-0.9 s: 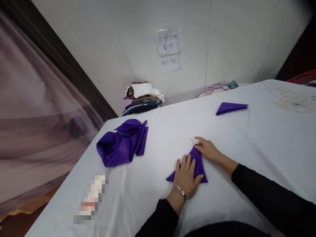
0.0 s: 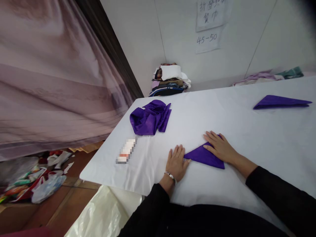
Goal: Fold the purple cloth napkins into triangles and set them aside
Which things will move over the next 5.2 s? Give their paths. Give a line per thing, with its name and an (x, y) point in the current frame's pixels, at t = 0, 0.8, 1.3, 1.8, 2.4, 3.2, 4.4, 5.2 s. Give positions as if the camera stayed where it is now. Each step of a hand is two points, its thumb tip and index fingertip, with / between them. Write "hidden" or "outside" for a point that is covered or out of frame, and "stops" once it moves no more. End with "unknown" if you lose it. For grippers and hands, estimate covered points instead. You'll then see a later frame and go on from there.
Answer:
purple cloth napkin: (210, 155) (208, 157) (209, 158) (208, 158) (211, 157) (212, 155) (201, 141) (203, 139)
left hand: (190, 160)/(187, 149) (187, 160)/(186, 163) (185, 163)/(186, 166) (180, 165)/(182, 167) (214, 170)/(203, 148) (205, 166)/(202, 148) (205, 149)/(201, 136) (201, 149)/(200, 136)

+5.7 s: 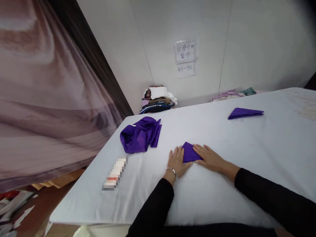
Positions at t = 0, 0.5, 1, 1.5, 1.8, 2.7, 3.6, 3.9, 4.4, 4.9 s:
purple cloth napkin: (189, 153) (189, 154) (188, 154) (189, 154) (188, 154) (191, 153) (196, 150) (191, 153) (194, 151) (193, 144)
left hand: (192, 162)/(185, 148) (172, 168)/(170, 160) (170, 166)/(172, 164) (169, 167)/(173, 168) (168, 171)/(173, 170) (196, 159)/(190, 146) (190, 158)/(190, 147) (191, 159)/(190, 146) (190, 149)/(186, 142) (188, 144)/(188, 143)

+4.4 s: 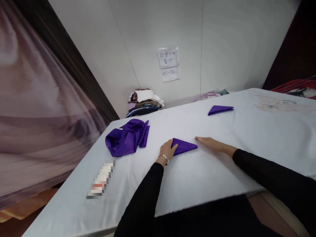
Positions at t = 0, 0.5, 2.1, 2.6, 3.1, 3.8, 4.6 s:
purple cloth napkin: (181, 146) (179, 139) (185, 162) (184, 158) (184, 159) (186, 161) (217, 132)
left hand: (177, 144)/(173, 139) (175, 139)/(175, 138) (186, 161)/(186, 150) unknown
right hand: (199, 140)/(195, 139) (188, 143)/(182, 136) (183, 161)/(178, 147) (186, 156)/(182, 142) (186, 153)/(184, 141) (192, 152)/(188, 142) (223, 126)/(220, 122)

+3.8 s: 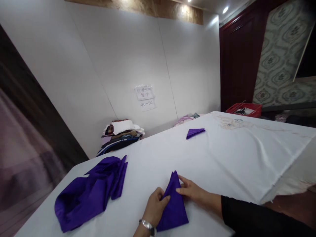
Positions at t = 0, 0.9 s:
purple cloth napkin: (173, 207) (198, 158)
left hand: (170, 196)/(164, 199) (184, 168)/(181, 165)
right hand: (178, 192)/(173, 177) (201, 152)/(198, 147)

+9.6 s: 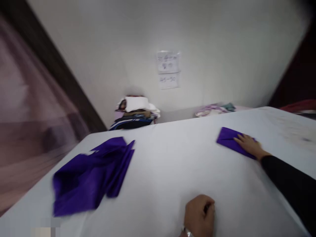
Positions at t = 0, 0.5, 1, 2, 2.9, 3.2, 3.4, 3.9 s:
purple cloth napkin: (243, 142) hidden hidden hidden (247, 150) stops
purple cloth napkin: hidden hidden hidden (114, 199) outside outside (162, 229) outside

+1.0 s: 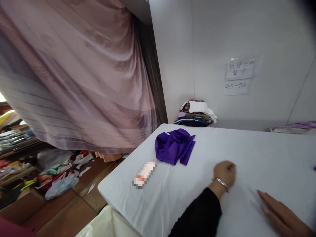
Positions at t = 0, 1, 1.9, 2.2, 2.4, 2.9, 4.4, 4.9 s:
purple cloth napkin: hidden (194, 157) (225, 204) (216, 195) (225, 194) (243, 199) (237, 196) (246, 189)
left hand: (233, 168)/(236, 166) (192, 158)/(194, 157) (208, 170)/(213, 170) (202, 167)/(207, 167) (210, 168)/(208, 164) unknown
right hand: (268, 217)/(260, 197) (265, 214)/(256, 199) (250, 188)/(236, 190) (245, 192)/(232, 190) (250, 187)/(237, 181) (252, 195)/(236, 188) (269, 194)/(268, 191) outside

